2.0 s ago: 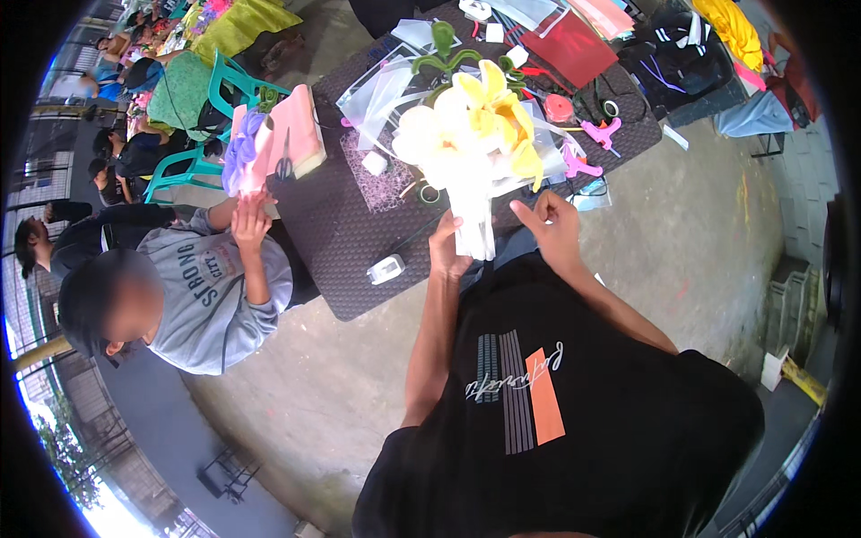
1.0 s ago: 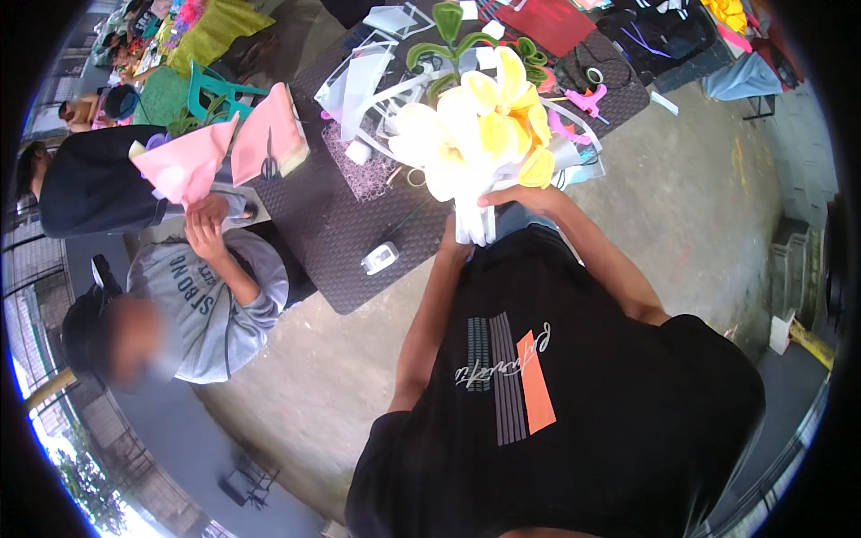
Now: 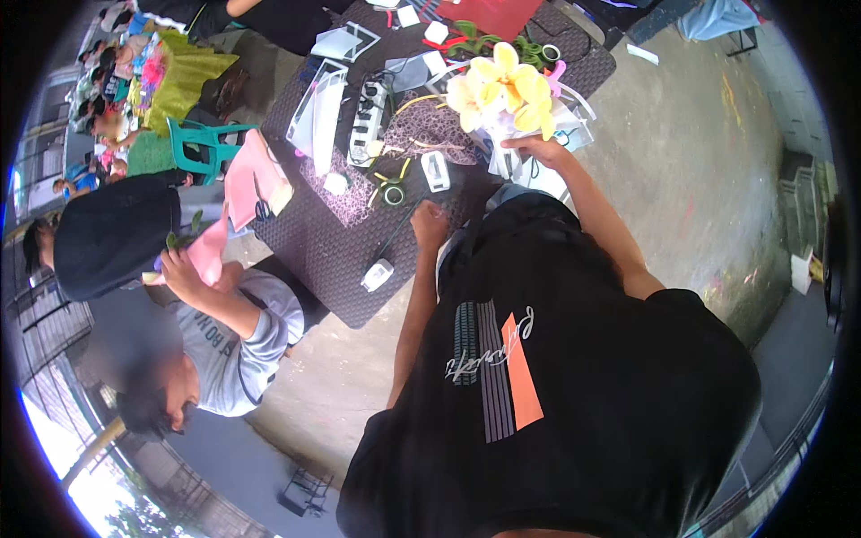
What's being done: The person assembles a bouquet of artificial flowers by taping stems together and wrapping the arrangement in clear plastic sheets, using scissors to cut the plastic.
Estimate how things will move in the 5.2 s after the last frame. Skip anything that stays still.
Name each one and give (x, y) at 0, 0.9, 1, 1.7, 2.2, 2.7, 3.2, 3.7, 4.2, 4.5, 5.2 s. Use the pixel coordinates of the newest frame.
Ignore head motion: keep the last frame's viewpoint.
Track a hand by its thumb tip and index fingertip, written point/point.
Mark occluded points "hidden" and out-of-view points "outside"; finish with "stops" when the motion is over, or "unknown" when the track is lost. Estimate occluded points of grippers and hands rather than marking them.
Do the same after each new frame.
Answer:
yellow and white flower bouquet: (509, 105) (483, 105) (459, 129) (408, 182) (413, 189) stops
left hand: (448, 211)/(445, 211) (513, 165)/(480, 143) (488, 179)/(458, 171) (443, 218)/(426, 220) (405, 254)/(406, 248) (121, 281)/(133, 260) (309, 401)/(306, 397) (466, 499)/(462, 501) (399, 350)/(405, 345) (517, 323)/(533, 324) (498, 285)/(499, 286)
right hand: (512, 145)/(512, 128) (489, 153)/(485, 136) (481, 172)/(473, 156) (514, 225)/(509, 220) (571, 311)/(567, 303) unknown

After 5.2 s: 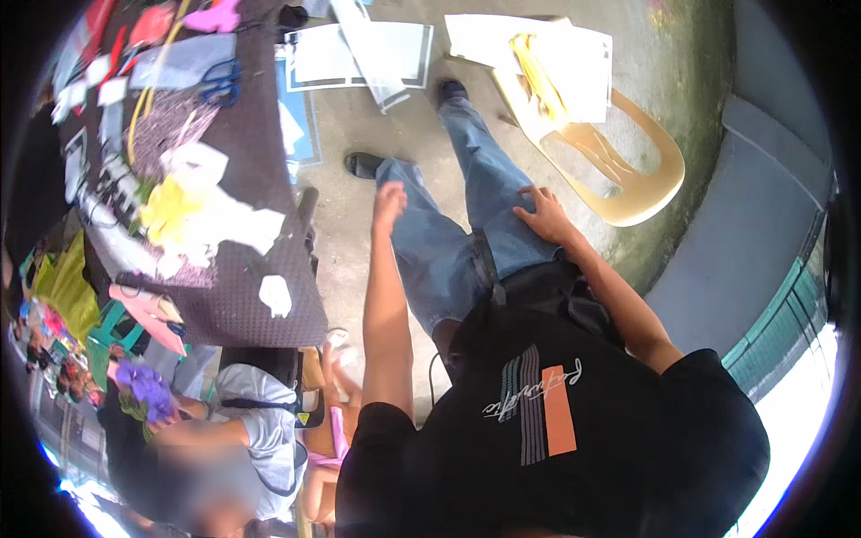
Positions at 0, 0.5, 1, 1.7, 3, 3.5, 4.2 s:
translucent white-bordered plastic sheet: (545, 61) (555, 49) (564, 56) (577, 66) (426, 144) (413, 175) (445, 237)
yellow ribbon bundle: (538, 77) (536, 67) (534, 115) (579, 119) (579, 119) (579, 119) hidden
left hand: (409, 185)/(413, 184) (476, 43)/(465, 42) (471, 63)/(468, 64) (548, 91)/(543, 90) (507, 363)/(489, 319) (474, 335)/(488, 346) (411, 326)/(368, 327)
right hand: (529, 204)/(534, 193) (542, 78)/(568, 58) (541, 128)/(537, 113) (531, 101)/(542, 96) (430, 14)/(392, 62) (369, 7)/(374, 51) (486, 86)/(472, 93)

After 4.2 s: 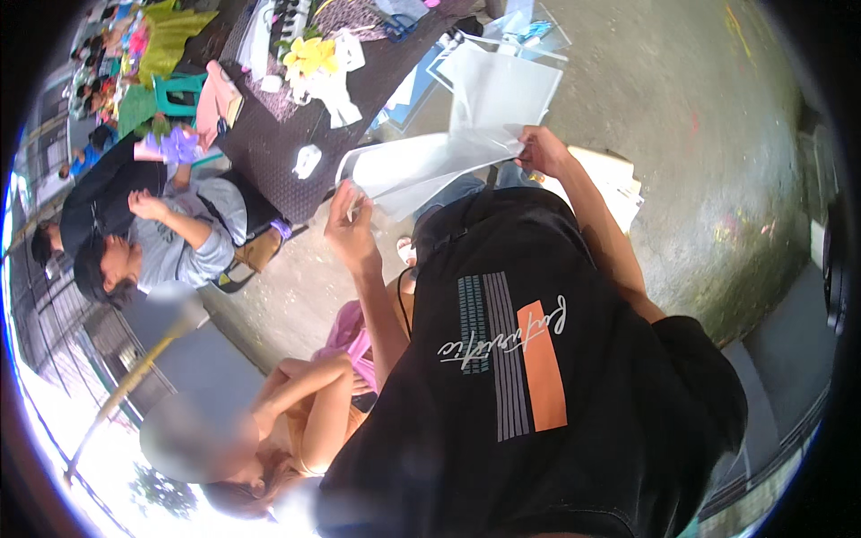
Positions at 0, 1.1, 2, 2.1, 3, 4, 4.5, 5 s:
translucent white-bordered plastic sheet: (437, 159) (477, 162) (479, 149) (478, 149) (468, 130) (438, 111) (403, 98) (422, 72)
left hand: (379, 205)/(359, 186) (418, 216)/(416, 200) (400, 211)/(398, 193) (398, 211)/(396, 193) (371, 196)/(375, 185) (340, 175)/(348, 166) (315, 156)/(326, 148) (326, 139)/(337, 128)
right hand: (528, 138)/(520, 138) (529, 143)/(528, 148) (539, 133)/(539, 139) (539, 133)/(538, 139) (532, 128)/(531, 135) (496, 117)/(499, 120) (468, 100)/(474, 102) (481, 73)/(487, 77)

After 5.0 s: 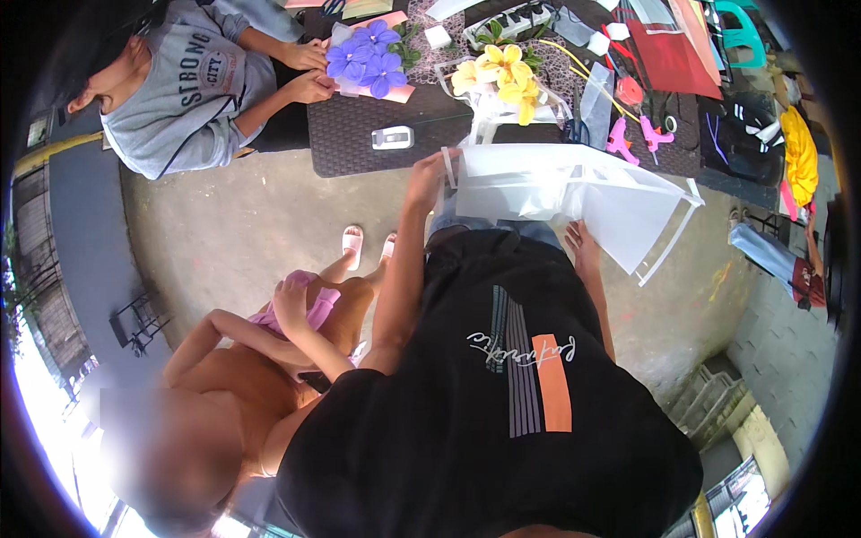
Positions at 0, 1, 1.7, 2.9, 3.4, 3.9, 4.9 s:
yellow and white flower bouquet: (499, 85) (499, 85) (499, 85) (554, 71) (575, 77) (583, 73) (594, 81)
translucent white-bordered plastic sheet: (568, 191) (582, 164) (594, 160) (621, 171) (657, 167) (699, 156) (635, 158)
left hand: (454, 156)/(468, 154) (465, 138)/(480, 135) (486, 137)/(459, 122) (557, 127)/(531, 101) (573, 120)/(549, 92) (579, 116)/(555, 96) (551, 95)/(543, 92)
right hand: (589, 223)/(584, 221) (603, 199)/(596, 196) (615, 195)/(610, 191) (640, 206)/(641, 196) (664, 202)/(668, 192) (701, 200)/(704, 179) (656, 196)/(648, 187)

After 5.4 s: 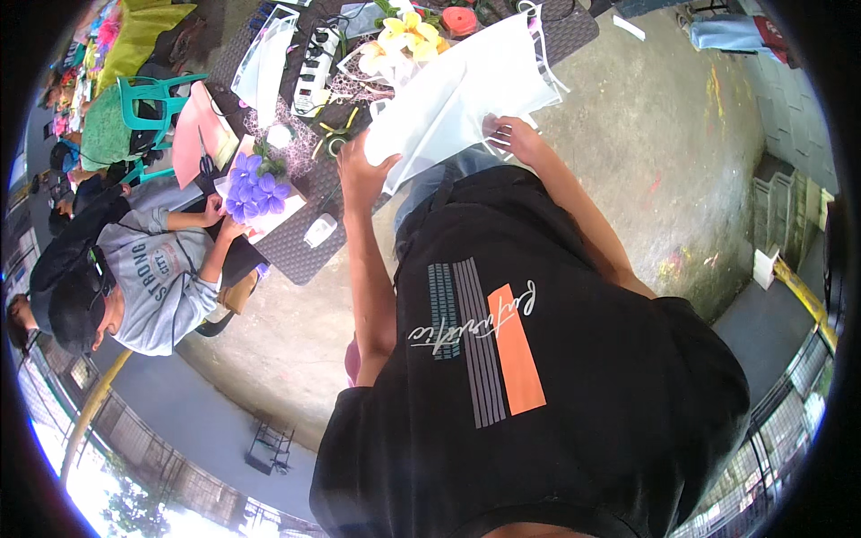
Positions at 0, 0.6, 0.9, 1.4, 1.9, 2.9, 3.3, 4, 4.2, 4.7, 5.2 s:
translucent white-bordered plastic sheet: (460, 97) (470, 88) (479, 78) (490, 49) (520, 44) (431, 109) (484, 148) (424, 132) (418, 130) (426, 140) (507, 93)
left hand: (408, 155)/(385, 131) (479, 74)/(464, 56) (458, 58)/(449, 60) (434, 44)/(422, 39) (464, 73)/(464, 58) (479, 113)/(475, 99) (479, 104)/(478, 98) (488, 113)/(484, 107) (489, 116)/(488, 112) (497, 125)/(488, 123) (483, 148)/(473, 138)
right hand: (504, 122)/(498, 121) (502, 116)/(494, 114) (503, 111)/(496, 116) (505, 107)/(504, 158) (503, 76)/(509, 31) (494, 113)/(473, 77) (499, 99)/(489, 88) (512, 100)/(496, 89) (511, 104)/(497, 92) (509, 103)/(500, 93) (528, 105)/(511, 98)

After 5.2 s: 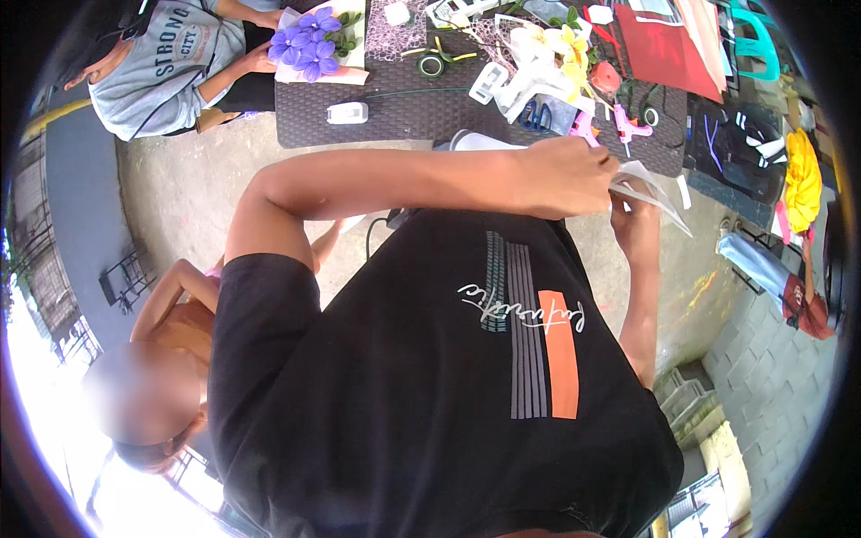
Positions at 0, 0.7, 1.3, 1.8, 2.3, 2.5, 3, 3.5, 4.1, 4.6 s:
translucent white-bordered plastic sheet: (632, 182) (615, 105) (589, 130) (605, 121) (622, 131) (652, 124) (645, 106) (519, 53) (559, 99) (555, 104)
left hand: (591, 202)/(589, 187) (608, 175)/(626, 169) (621, 220)/(630, 212) (634, 215)/(634, 210) (639, 209)/(649, 205) (668, 195)/(673, 192) (590, 30)/(555, 60) (382, 10)/(353, 88) (491, 60)/(517, 32) (495, 68)/(540, 46)
right hand: (626, 197)/(623, 182) (613, 183)/(618, 172) (635, 237)/(641, 231) (635, 244)/(640, 241) (607, 253)/(614, 253) (587, 258)/(595, 249) (630, 197)/(624, 190) (618, 155)/(612, 163) (624, 148)/(605, 144) (621, 135)/(623, 111)

